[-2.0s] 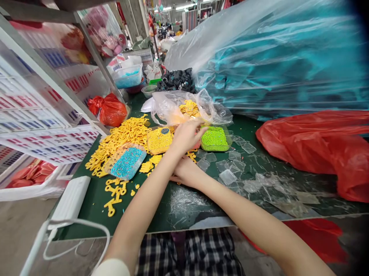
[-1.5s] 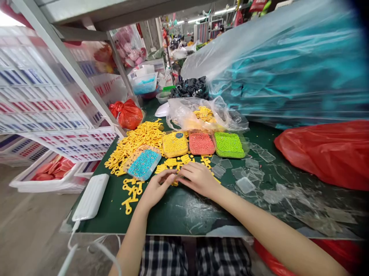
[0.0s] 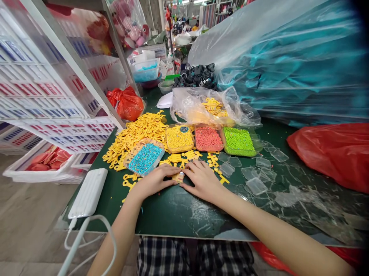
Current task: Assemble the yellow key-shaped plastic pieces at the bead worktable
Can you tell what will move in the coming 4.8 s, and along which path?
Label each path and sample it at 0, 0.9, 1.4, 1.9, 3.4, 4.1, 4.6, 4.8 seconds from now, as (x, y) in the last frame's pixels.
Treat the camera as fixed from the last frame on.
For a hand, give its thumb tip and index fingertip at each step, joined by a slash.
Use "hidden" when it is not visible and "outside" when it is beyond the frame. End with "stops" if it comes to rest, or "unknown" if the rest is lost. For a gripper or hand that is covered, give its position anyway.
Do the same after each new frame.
yellow key-shaped plastic piece with ridged plate: (178, 179) (178, 178) (176, 179) (177, 180) hidden (182, 188) stops
right hand: (180, 184)/(182, 172) (180, 186)/(182, 172) (179, 185)/(179, 175) (181, 185)/(181, 175) (196, 164)/(194, 160) (190, 170)/(191, 169) (184, 171)/(185, 172) (181, 177)/(184, 172)

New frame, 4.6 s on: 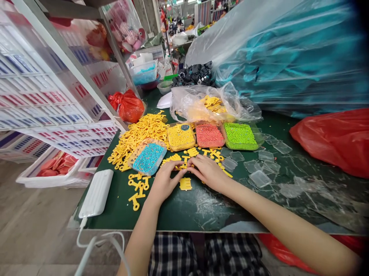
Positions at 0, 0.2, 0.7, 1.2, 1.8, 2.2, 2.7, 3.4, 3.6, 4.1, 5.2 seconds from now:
yellow key-shaped plastic piece with ridged plate: (185, 184) (185, 184) (184, 179) (180, 186) (197, 181) (195, 181) (191, 181) (186, 180) stops
left hand: (186, 170)/(186, 165) (182, 169)/(183, 168) (175, 165)/(177, 163) (174, 165)/(175, 164) (188, 180)/(192, 180) (188, 185)/(195, 184) (189, 181)/(192, 180) (147, 146)/(152, 145) (153, 149)/(155, 149) (163, 154)/(160, 153) (162, 154)/(160, 151)
right hand: (187, 167)/(188, 168) (184, 173)/(187, 168) (182, 183)/(182, 179) (187, 190)/(187, 186) (199, 191)/(198, 176) (199, 188)/(198, 180) (192, 187)/(193, 179) (192, 184)/(190, 179) stops

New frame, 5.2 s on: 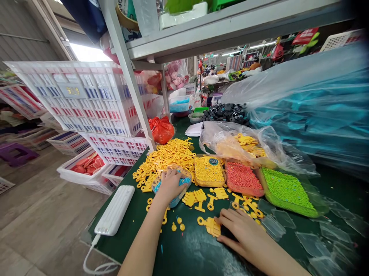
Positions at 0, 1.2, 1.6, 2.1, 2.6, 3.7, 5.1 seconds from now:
left hand: (188, 184)/(185, 179) (185, 172)/(182, 175) (214, 198)/(210, 200) (218, 208)/(213, 209) (226, 220)/(219, 222) (222, 223)/(218, 226) (210, 170)/(208, 172)
right hand: (219, 233)/(215, 225) (218, 236)/(216, 226) (218, 239)/(217, 224) (219, 239)/(222, 223) (220, 237)/(224, 224) (220, 237)/(223, 225) (219, 237)/(226, 227)

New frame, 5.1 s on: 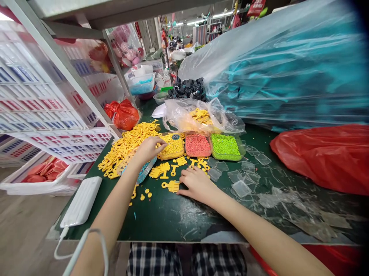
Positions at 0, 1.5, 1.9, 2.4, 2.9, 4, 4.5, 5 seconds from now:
left hand: (167, 146)/(167, 148) (178, 164)/(177, 165) (178, 184)/(179, 185) (179, 185)/(180, 185) (192, 195)/(189, 193) (171, 179)/(171, 181) (172, 178)/(172, 179) (196, 148)/(194, 151)
right hand: (177, 194)/(183, 186) (178, 192)/(182, 183) (178, 193)/(182, 185) (178, 191)/(181, 186) (189, 171)/(189, 172) (186, 171)/(188, 171) (186, 172)/(188, 172) (186, 169)/(185, 168)

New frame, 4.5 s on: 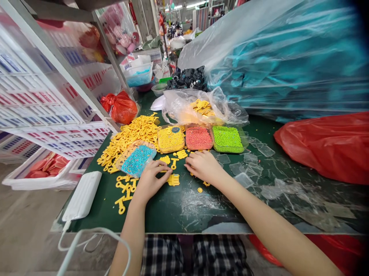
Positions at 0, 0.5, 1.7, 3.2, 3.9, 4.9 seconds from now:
left hand: (172, 171)/(172, 172) (196, 140)/(195, 143) unknown
right hand: (186, 165)/(189, 165) (186, 162)/(186, 160) (184, 164)/(184, 159) (176, 190)/(182, 182) (178, 191)/(182, 183) (165, 204)/(180, 193)

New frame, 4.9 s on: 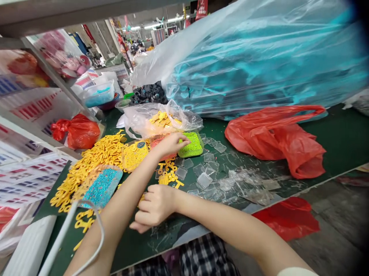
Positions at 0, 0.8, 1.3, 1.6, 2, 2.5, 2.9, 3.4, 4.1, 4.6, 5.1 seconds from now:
yellow key-shaped plastic piece with ridged plate: hidden hidden (140, 206) (142, 200) (143, 198) (137, 203) (140, 206) hidden hidden (133, 203) (133, 203)
small clear plastic cover: hidden hidden hidden hidden hidden hidden hidden hidden (176, 169) (137, 192) (137, 187)
left hand: (187, 143)/(189, 144) (194, 143)/(193, 144) (143, 197)/(145, 198) (144, 205)/(147, 204) (145, 208)/(148, 204) (133, 203)/(139, 197) (140, 198)/(146, 198) (187, 141)/(185, 141) (180, 176)/(180, 163) (144, 200)/(143, 181) (142, 197)/(137, 182)
right hand: (127, 233)/(146, 214) (130, 231)/(148, 213) (152, 195)/(158, 199) (152, 204)/(147, 208) (151, 205)/(147, 207) (152, 200)/(151, 203) (157, 180)/(159, 182) (204, 133)/(204, 119) (186, 139)/(184, 132) (138, 194)/(140, 194) (135, 190)/(147, 190)

